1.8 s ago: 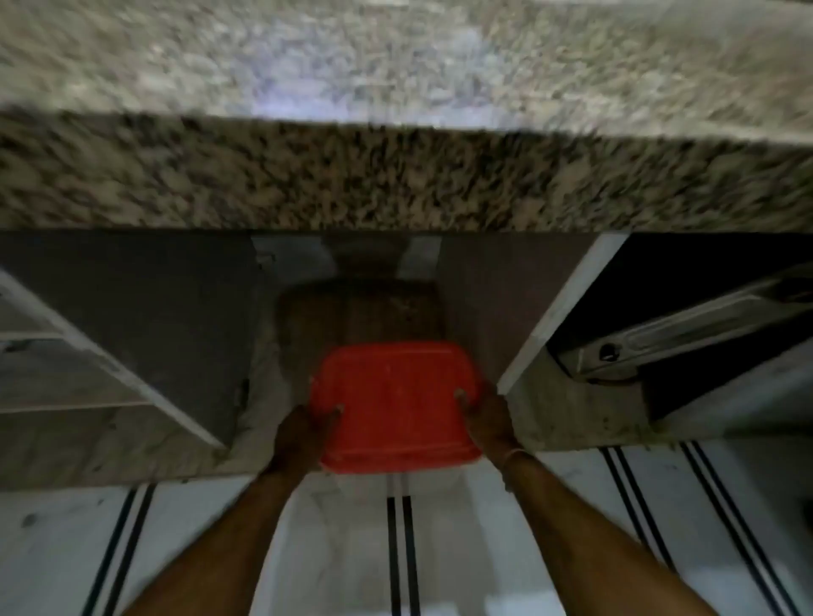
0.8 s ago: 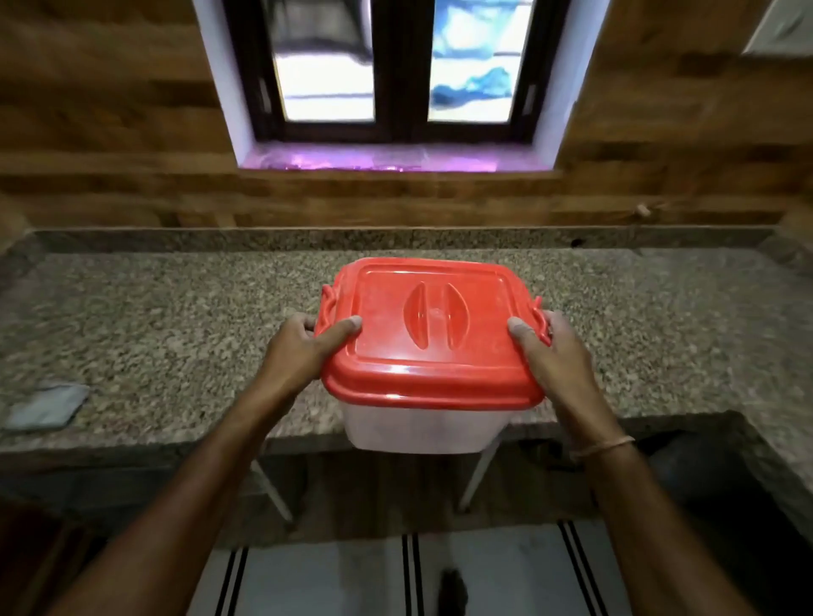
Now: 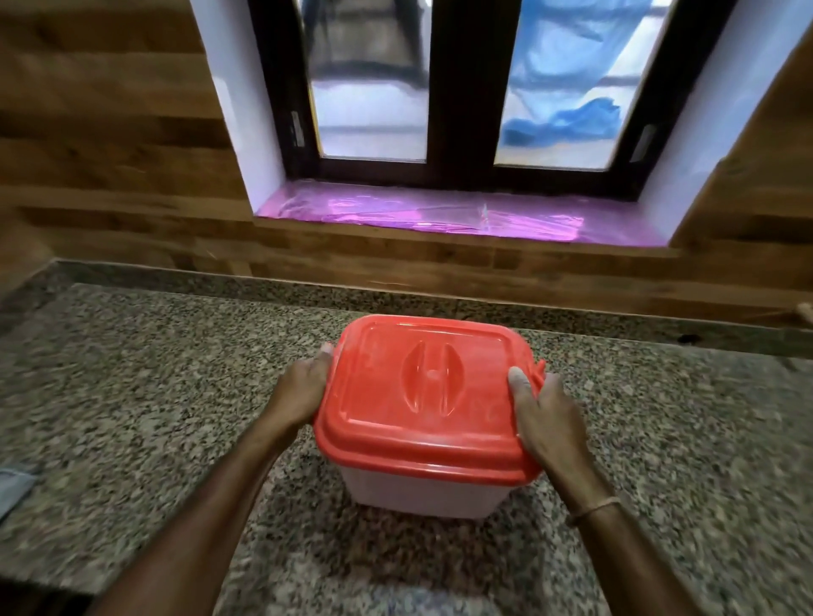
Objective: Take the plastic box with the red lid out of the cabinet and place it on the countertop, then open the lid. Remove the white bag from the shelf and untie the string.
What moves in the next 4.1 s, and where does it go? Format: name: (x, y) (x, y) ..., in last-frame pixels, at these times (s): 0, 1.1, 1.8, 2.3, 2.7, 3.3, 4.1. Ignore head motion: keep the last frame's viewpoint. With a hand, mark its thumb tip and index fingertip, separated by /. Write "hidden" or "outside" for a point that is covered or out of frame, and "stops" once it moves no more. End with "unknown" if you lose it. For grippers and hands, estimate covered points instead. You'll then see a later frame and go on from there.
translucent plastic box: (426, 483) (428, 416) stops
red plastic lid: (432, 391) (406, 388) (523, 354) (595, 451) (570, 469) (577, 453) (577, 453)
left hand: (324, 344)/(339, 387) (316, 338)/(305, 328) (446, 295)/(406, 276) (545, 395)/(505, 338) (553, 400)/(506, 340) (453, 387)/(409, 338) outside
right hand: (516, 367)/(530, 383) (493, 363)/(492, 368) (615, 360)/(615, 357) (683, 454)/(691, 449) (653, 470)/(674, 477) (561, 374)/(573, 355) (27, 267)/(49, 246)

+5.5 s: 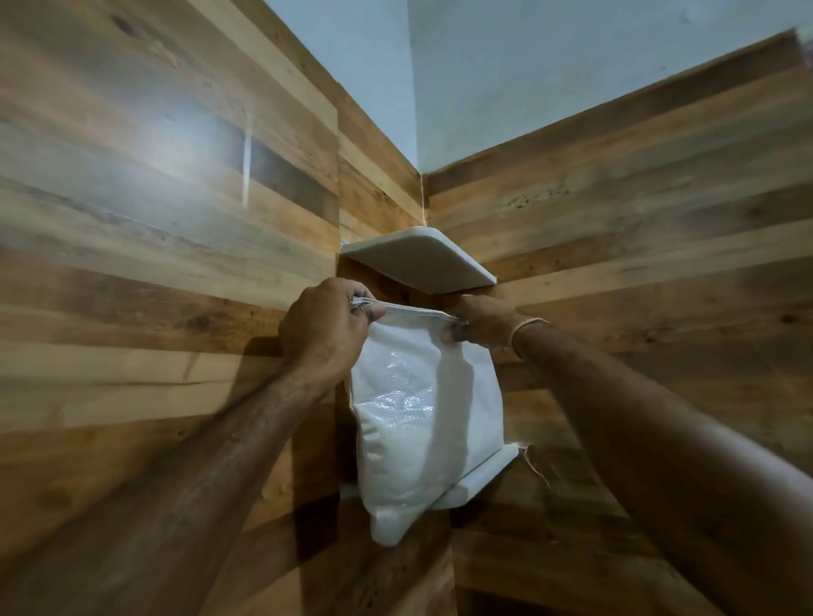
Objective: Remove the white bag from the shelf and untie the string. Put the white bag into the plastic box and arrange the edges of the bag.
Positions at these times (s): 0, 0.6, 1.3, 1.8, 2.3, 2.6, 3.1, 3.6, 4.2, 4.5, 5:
white zippered bag: (419, 406) (676, 451) hidden hidden hidden hidden hidden hidden hidden hidden hidden
left hand: (381, 298)/(375, 302) (489, 287)/(485, 296) unknown
right hand: (450, 336)/(444, 322) (633, 327)/(686, 330) unknown

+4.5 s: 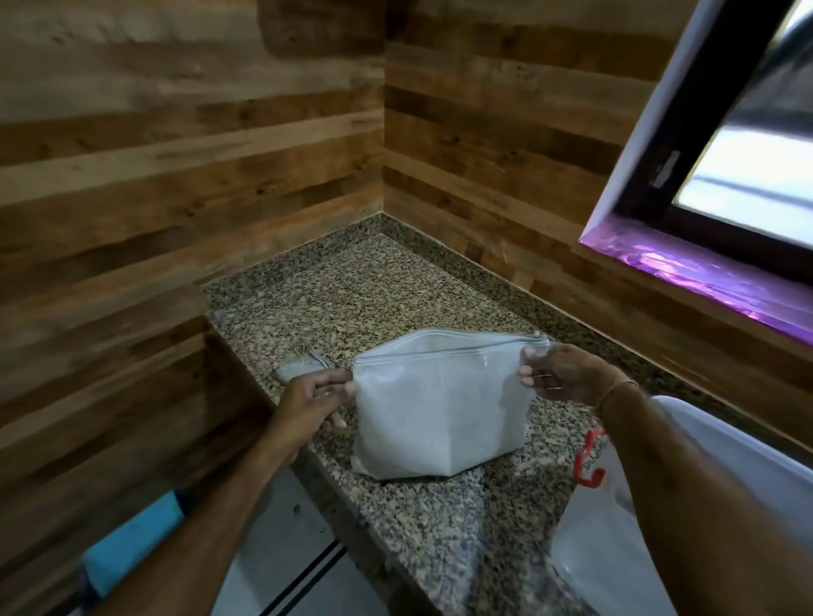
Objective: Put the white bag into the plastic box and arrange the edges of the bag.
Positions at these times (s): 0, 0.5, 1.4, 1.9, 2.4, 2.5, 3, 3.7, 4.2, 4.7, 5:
white zippered bag: (441, 406) (439, 405) (402, 401) (403, 414) (398, 412) (403, 414) (401, 415) (403, 417) (506, 311) (742, 437) (751, 468)
left hand: (353, 383)/(354, 376) (352, 375)/(354, 390) (318, 372)/(314, 374) (328, 390)/(330, 398) (309, 390)/(322, 383) (311, 401)/(322, 396) (337, 399)/(340, 405) (340, 401)/(340, 415) (418, 279)/(428, 290) (647, 395)/(651, 393) (687, 500)/(670, 461)
right hand: (523, 353)/(525, 363) (527, 352)/(529, 363) (516, 363)/(507, 377) (514, 392)/(497, 387) (505, 403)/(490, 386) (504, 415)/(488, 389) (459, 377)/(478, 409) (464, 413)/(472, 424) (604, 299)/(601, 310) outside outside

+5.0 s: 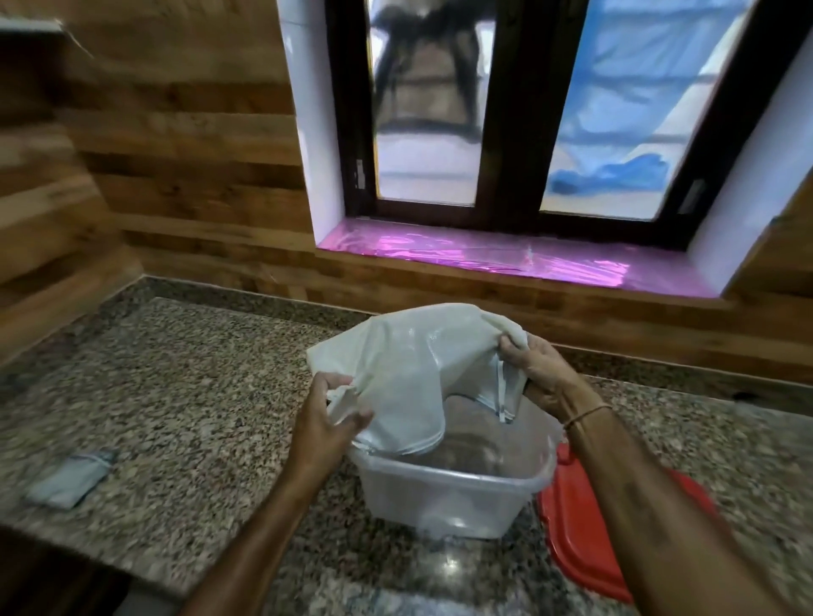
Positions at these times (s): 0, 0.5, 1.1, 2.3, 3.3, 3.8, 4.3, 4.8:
white zippered bag: (413, 368) (420, 376) (422, 374) (446, 371) (449, 393) (450, 396) (450, 398) (454, 391)
left hand: (373, 411)/(353, 389) (338, 369)/(353, 392) (365, 403)/(339, 359) (376, 388)/(373, 384) (354, 396)/(345, 373) (355, 391)/(352, 361) (352, 369)/(360, 355) (365, 345)/(375, 349)
right hand: (498, 345)/(486, 336) (524, 314)/(482, 334) (498, 364)/(486, 349) (517, 338)/(513, 342) (536, 342)/(547, 343) (523, 345)/(526, 336) (455, 330)/(469, 334) (466, 323)/(469, 325)

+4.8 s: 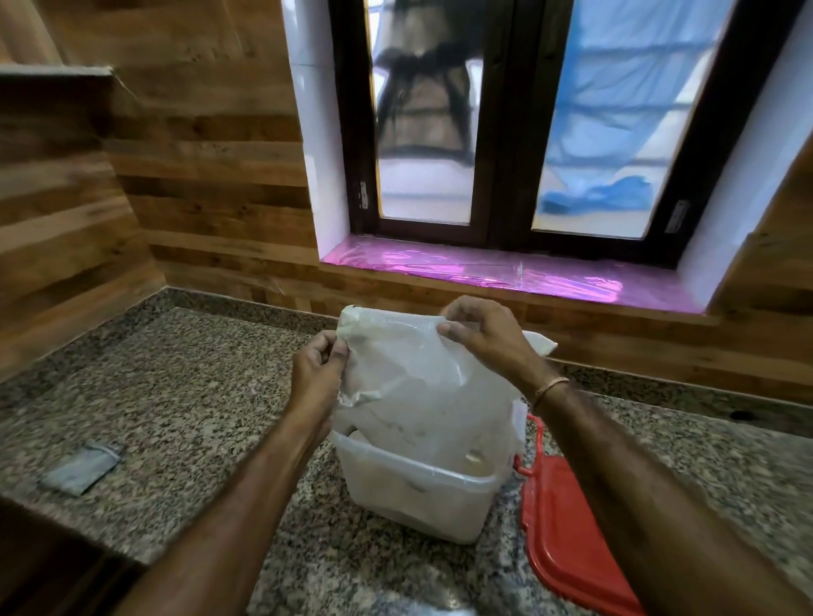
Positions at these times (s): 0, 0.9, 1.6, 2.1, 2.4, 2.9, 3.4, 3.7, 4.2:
left hand: (345, 342)/(355, 346) (357, 322)/(358, 321) (360, 362)/(365, 353) (357, 380)/(350, 370) (358, 399)/(354, 398) (360, 401)/(342, 410) (355, 329)/(349, 333) (340, 347)/(325, 337) (353, 341)/(343, 351)
right hand: (436, 324)/(441, 327) (408, 334)/(418, 338) (420, 317)/(431, 323) (442, 304)/(451, 315) (418, 309)/(425, 315) (412, 292)/(423, 309) (380, 316)/(393, 318) (450, 343)/(471, 343) (467, 309)/(475, 297)

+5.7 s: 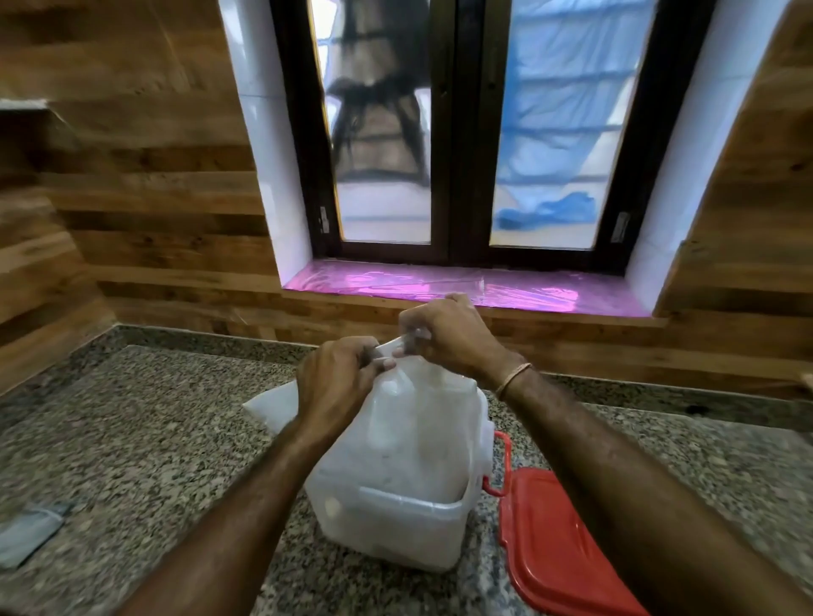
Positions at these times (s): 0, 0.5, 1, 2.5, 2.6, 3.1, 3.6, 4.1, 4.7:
white zippered bag: (400, 425) (401, 415) (405, 420) (403, 416) (403, 416) (409, 413) (398, 418) (396, 422) (386, 413)
left hand: (395, 356)/(380, 365) (369, 359)/(354, 372) (423, 322)/(417, 328) (382, 335)/(378, 343) (376, 333)/(374, 341) (401, 325)/(398, 331) (411, 330)/(406, 336) (401, 371)/(384, 366) (369, 369)/(351, 356)
right hand: (395, 343)/(412, 341) (443, 356)/(447, 364) (425, 362)/(436, 372) (448, 372)/(458, 380) (450, 371)/(458, 381) (455, 371)/(459, 378) (429, 362)/(426, 351) (409, 350)/(412, 299) (434, 358)/(447, 349)

